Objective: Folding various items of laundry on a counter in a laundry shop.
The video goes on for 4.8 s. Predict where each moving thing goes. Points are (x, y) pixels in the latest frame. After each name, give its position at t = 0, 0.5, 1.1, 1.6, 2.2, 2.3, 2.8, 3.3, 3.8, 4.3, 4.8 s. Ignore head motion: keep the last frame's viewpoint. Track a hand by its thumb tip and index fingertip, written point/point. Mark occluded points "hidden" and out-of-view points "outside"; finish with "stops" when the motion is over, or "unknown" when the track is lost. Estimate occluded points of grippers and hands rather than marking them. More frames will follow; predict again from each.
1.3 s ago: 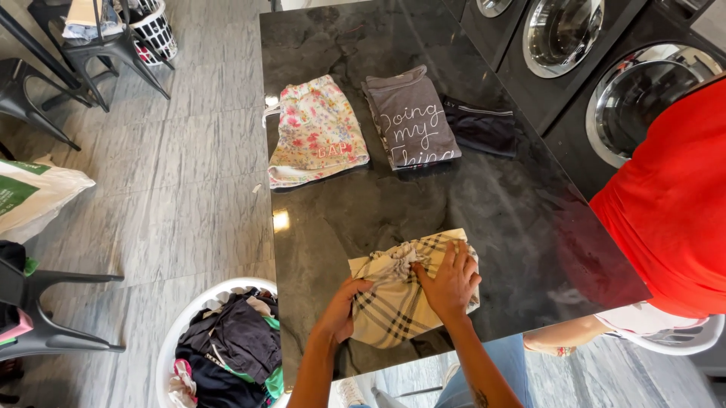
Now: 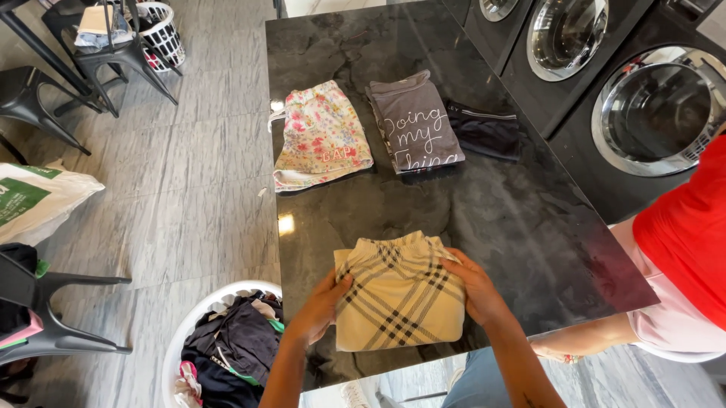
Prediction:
beige plaid shorts: (399, 295) (402, 301) (402, 301) (397, 300) (397, 296) (396, 285) (392, 261) (379, 164) (398, 220) (399, 256) (392, 272)
left hand: (349, 275)/(358, 266) (348, 288)/(354, 301) (359, 281)/(343, 263) (364, 272)/(353, 264) (368, 262)/(369, 255) (366, 250)/(367, 247) (388, 244)/(383, 221) (361, 97)/(358, 89) (374, 279)/(380, 250) (349, 256)/(353, 247) (397, 238)/(374, 196)
right hand: (442, 261)/(434, 253) (431, 283)/(440, 278) (430, 280)/(438, 285) (419, 272)/(425, 268) (406, 269)/(412, 259) (411, 255)/(414, 244) (403, 256)/(397, 210) (410, 111)/(416, 68) (453, 272)/(437, 253) (421, 252)/(415, 235) (360, 253)/(353, 218)

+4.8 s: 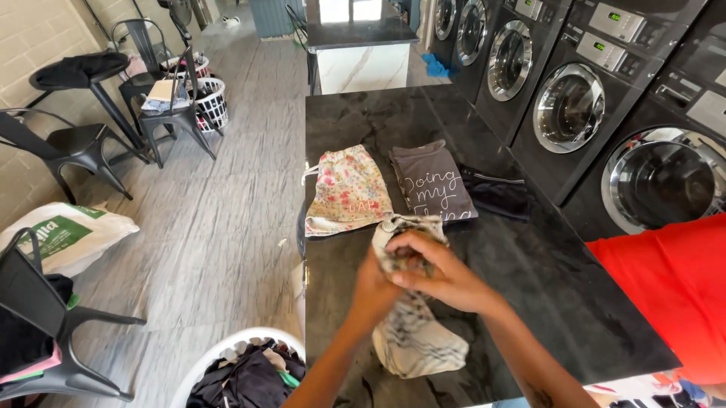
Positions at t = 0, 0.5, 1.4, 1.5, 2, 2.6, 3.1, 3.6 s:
beige plaid shorts: (413, 308) (391, 295) (356, 240) (353, 223) (351, 207) stops
left hand: (420, 271)/(401, 236) (364, 272)/(358, 266) (313, 235)/(331, 229) (312, 215)/(323, 220) (327, 187)/(320, 177) (319, 216)/(310, 214) (293, 340)/(299, 340) outside
right hand: (390, 278)/(385, 250) (413, 286)/(396, 277) (390, 214)/(386, 194) (378, 182)/(380, 168) (362, 178)/(375, 169) (374, 204)/(382, 189) (303, 289)/(300, 285) (283, 344)/(279, 338)

